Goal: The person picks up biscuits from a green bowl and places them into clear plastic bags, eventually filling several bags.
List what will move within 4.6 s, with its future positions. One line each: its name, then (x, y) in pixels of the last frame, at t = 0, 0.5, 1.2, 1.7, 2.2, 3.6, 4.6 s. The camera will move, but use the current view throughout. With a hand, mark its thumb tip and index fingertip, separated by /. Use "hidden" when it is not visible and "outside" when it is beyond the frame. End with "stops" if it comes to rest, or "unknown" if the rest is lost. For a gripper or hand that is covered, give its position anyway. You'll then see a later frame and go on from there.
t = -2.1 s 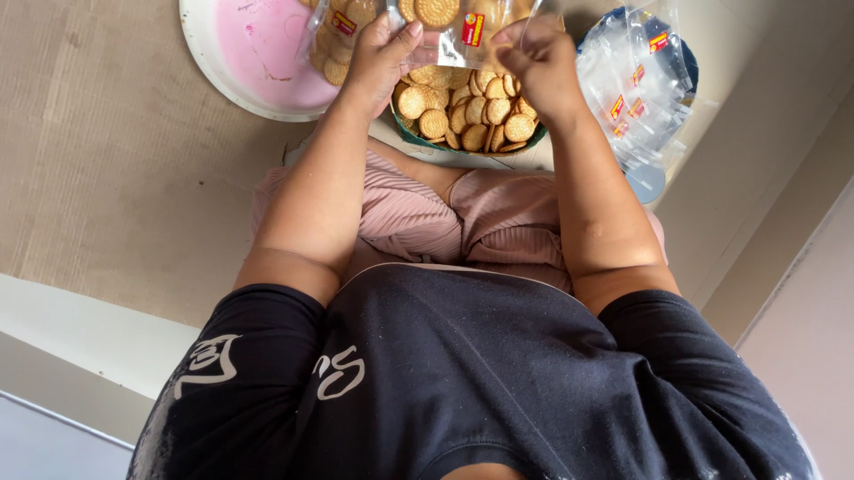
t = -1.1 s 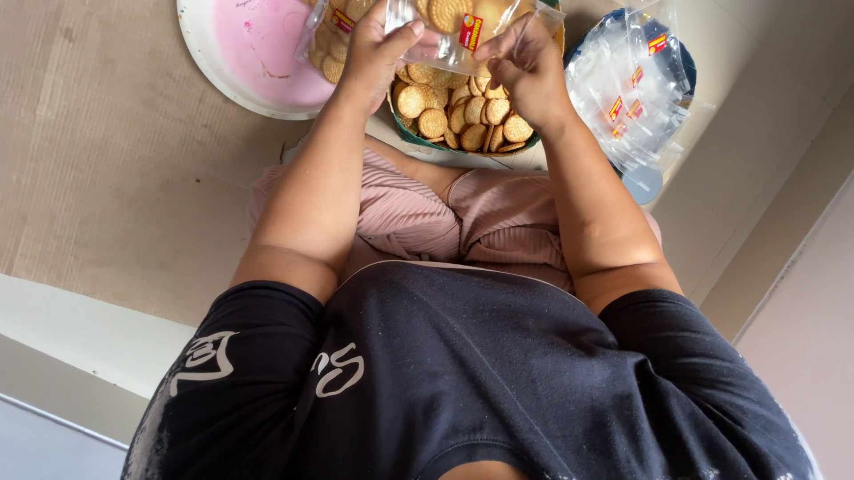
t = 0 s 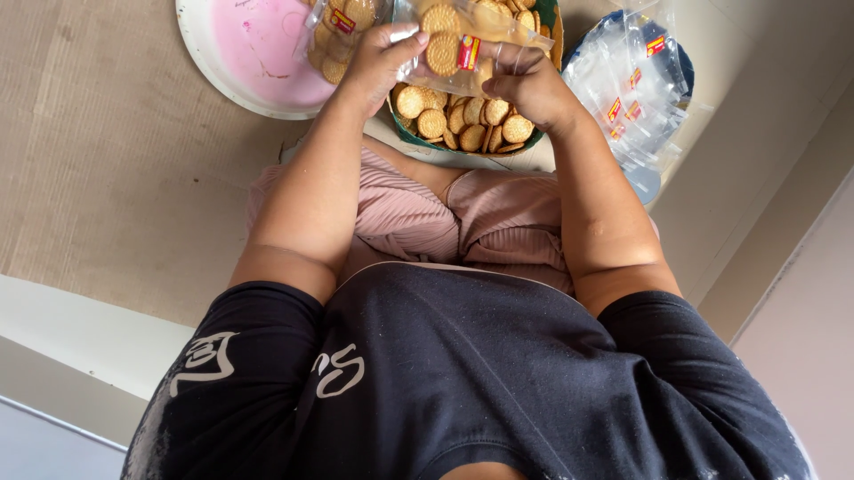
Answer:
clear plastic bag with red label: (467, 53) (453, 77) (475, 103) (476, 85) (472, 50) (454, 22) (458, 31)
round biscuit: (443, 52) (428, 82) (454, 127) (446, 123) (429, 72) (396, 23) (397, 40)
left hand: (423, 42)/(423, 29) (432, 56)/(436, 32) (451, 97)/(462, 94) (445, 114)/(453, 106) (438, 55)/(440, 33) (386, 11)/outside (394, 19)/(398, 5)
right hand: (488, 90)/(470, 48) (483, 112)/(461, 89) (518, 117)/(501, 107) (493, 68)/(507, 70) (501, 58)/(497, 49) (442, 127)/(439, 91) (549, 17)/(565, 4)

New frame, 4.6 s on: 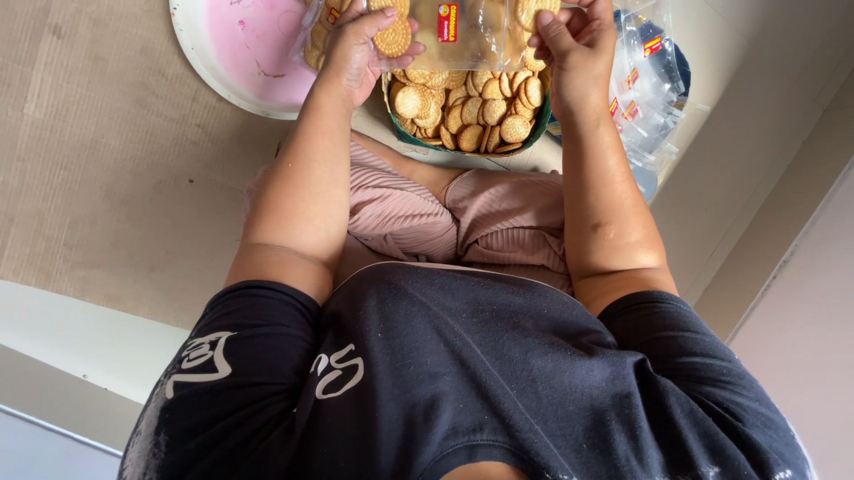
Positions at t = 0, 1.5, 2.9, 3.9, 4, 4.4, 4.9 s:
clear plastic bag with red label: (454, 29) (464, 42) (470, 46) (418, 18) (412, 16) (427, 21) (430, 21)
round biscuit: (392, 37) hidden (419, 77) (372, 27) (369, 25) (381, 34) (382, 39)
round biscuit: (536, 12) (451, 41) (446, 35) hidden hidden hidden (395, 3)
left hand: (389, 17)/(393, 2) (433, 58)/(424, 26) (434, 61)/(439, 56) outside outside (380, 2)/outside (385, 6)/outside
right hand: (544, 15)/(560, 2) (464, 68)/(471, 54) (493, 78)/(477, 41) outside/(533, 23) (485, 42)/(483, 39) (418, 119)/(398, 95) (433, 85)/(429, 59)

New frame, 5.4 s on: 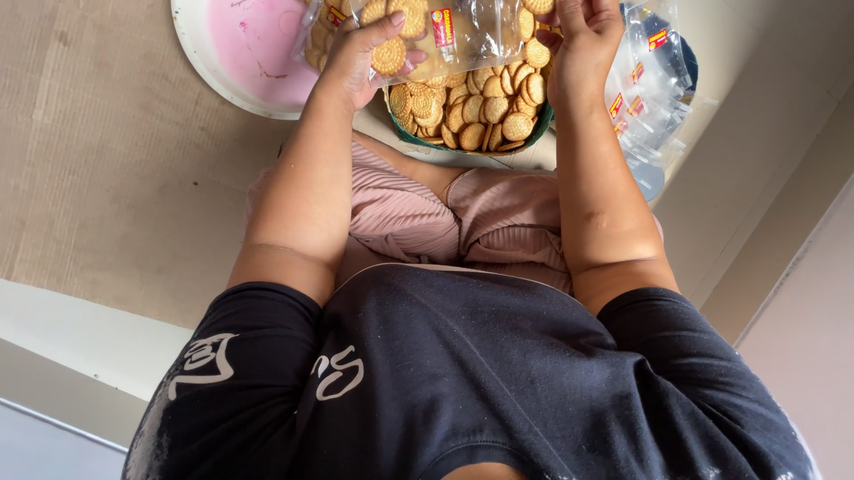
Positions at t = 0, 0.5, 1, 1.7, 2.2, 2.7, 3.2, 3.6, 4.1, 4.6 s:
clear plastic bag with red label: (443, 35) (447, 43) (450, 46) (452, 48) (453, 49) (452, 49) (452, 53) (452, 52) (453, 51) (434, 30)
round biscuit: (388, 55) (393, 62) (398, 65) (402, 68) (403, 69) (402, 69) (400, 74) (400, 75) (401, 74) (383, 45)
round biscuit: (408, 16) (416, 22) (423, 27) (426, 31) (429, 30) (429, 26) (430, 33) (430, 30) (431, 28) hidden
round biscuit: (538, 5) (501, 38) (474, 55) (454, 62) (445, 58) (435, 57) (429, 67) (428, 67) (429, 66) (408, 27)
left hand: (397, 24)/(406, 16) (407, 32)/(415, 25) (414, 33)/(416, 30) (417, 40)/(420, 36) (419, 38)/(424, 35) (418, 35)/(418, 33) (421, 44)/(424, 37) (423, 47)/(426, 39) (424, 49)/(424, 36) (394, 12)/(394, 3)
right hand: (525, 19)/(523, 8) (525, 16)/(510, 16) (485, 73)/(478, 27) (485, 82)/(472, 43) (488, 85)/(468, 40) (489, 82)/(468, 42) (492, 99)/(464, 62) (495, 96)/(464, 50) (489, 91)/(460, 44) (529, 8)/(520, 21)

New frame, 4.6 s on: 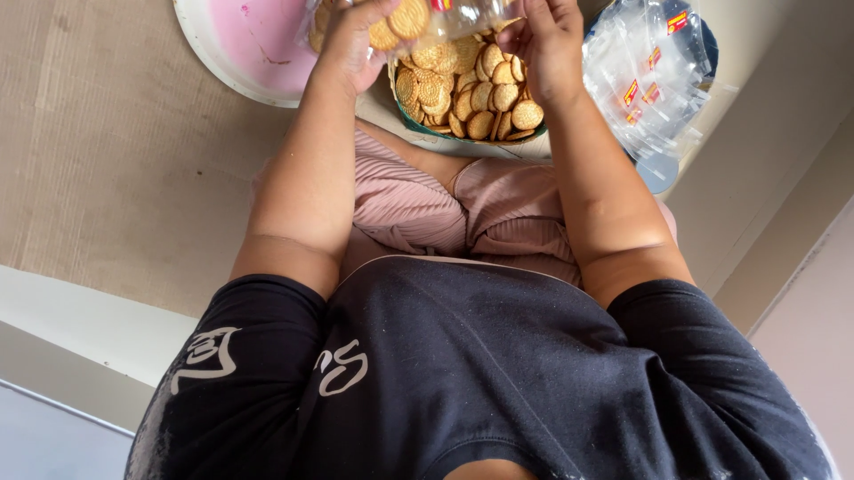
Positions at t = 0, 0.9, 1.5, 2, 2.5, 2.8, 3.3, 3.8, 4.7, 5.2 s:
clear plastic bag with red label: (434, 19) (432, 13) (440, 23) (439, 24) (441, 29) (445, 34) (452, 40) (455, 42) (470, 96) (425, 50)
round biscuit: (382, 35) (380, 32) (383, 48) (383, 48) (382, 51) (383, 54) (397, 64) (405, 70) (436, 141) hidden
round biscuit: hidden hidden outside outside (410, 5) (414, 7) (428, 19) (433, 21) hidden hidden
round biscuit: (407, 16) (406, 13) (412, 34) (410, 35) (410, 40) (413, 47) (426, 57) (434, 62) (455, 124) (422, 62)
round biscuit: hidden hidden (536, 6) outside (486, 30) (478, 38) (464, 29) (461, 30) (459, 84) hidden
left hand: outside outside (398, 15)/outside (398, 16)/outside (399, 22)/(404, 6) (403, 25)/(409, 9) (419, 38)/(418, 23) (426, 43)/(432, 36) (457, 107)/(467, 101) (412, 42)/(424, 19)
right hand: outside/(521, 8) (474, 40)/(471, 32) outside outside (516, 18)/(511, 13) (509, 68)/(491, 41) (499, 60)/(484, 27) (487, 58)/(476, 24) (504, 92)/(476, 75) outside

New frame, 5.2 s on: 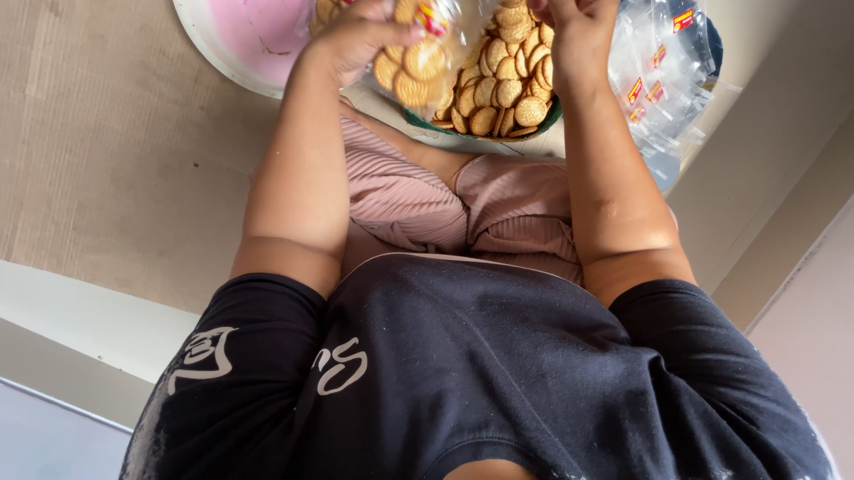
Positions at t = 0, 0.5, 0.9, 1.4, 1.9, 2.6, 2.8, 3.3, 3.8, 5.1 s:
clear plastic bag with red label: (427, 47) (426, 35) (427, 37) (433, 37) (449, 55) (455, 65) (454, 61) (457, 68) (451, 89) (450, 90)
round biscuit: (424, 59) (425, 37) (429, 48) (426, 63) (434, 87) (431, 96) (430, 89) (435, 97) (429, 116) hidden
round biscuit: hidden hidden hidden (410, 17) (429, 47) (437, 63) (435, 56) (442, 61) (441, 78) (440, 84)
round biscuit: hidden hidden hidden (532, 12) outside (511, 14) (496, 35) (482, 62) (475, 92) (459, 100)
left hand: (414, 39)/(426, 16) (410, 14)/(415, 6) (416, 27)/(426, 14) (416, 45)/(424, 31) (430, 72)/(437, 57) (430, 86)/(437, 75) (430, 79)/(439, 63) (437, 84)/(441, 70) (432, 98)/(443, 84) (440, 112)/(447, 94)
right hand: outside (426, 94)/(428, 76) (428, 101)/(424, 79) (538, 11)/outside outside (518, 16)/outside (515, 40)/(510, 22) (493, 69)/(497, 51) (486, 85)/(477, 75) (488, 89)/(466, 78)

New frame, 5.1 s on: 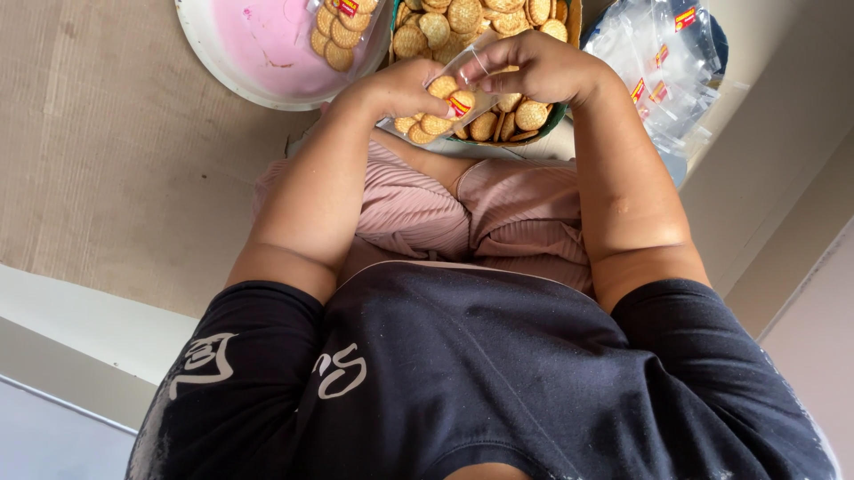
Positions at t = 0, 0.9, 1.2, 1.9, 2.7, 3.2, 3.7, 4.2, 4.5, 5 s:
clear plastic bag with red label: (451, 93) (431, 46) (433, 50) (441, 65) (447, 79) (449, 84) (441, 95) (441, 97) (446, 95) (449, 92)
round biscuit: (460, 103) (439, 40) (438, 38) (444, 76) (448, 97) (450, 100) (450, 111) (451, 113) (454, 111) (458, 105)
round biscuit: hidden hidden hidden (533, 38) (533, 9) (488, 42) (475, 95) (475, 89) (469, 72) (463, 64)
left hand: (443, 115)/(449, 97) (425, 56)/(439, 14) (421, 49)/(431, 14) (428, 79)/(445, 54) (429, 101)/(451, 77) (431, 104)/(454, 80) (432, 111)/(453, 91) (431, 112)/(458, 90) (437, 111)/(448, 95) (443, 105)/(459, 83)
right hand: (489, 91)/(466, 81) (541, 4)/(547, 8) (494, 94)/(523, 65) (543, 38)/(540, 21) (532, 20)/(533, 14) (504, 42)/(507, 31) (501, 98)/(490, 92) (500, 108)/(485, 89) (498, 94)/(487, 76) (485, 81)/(487, 55)

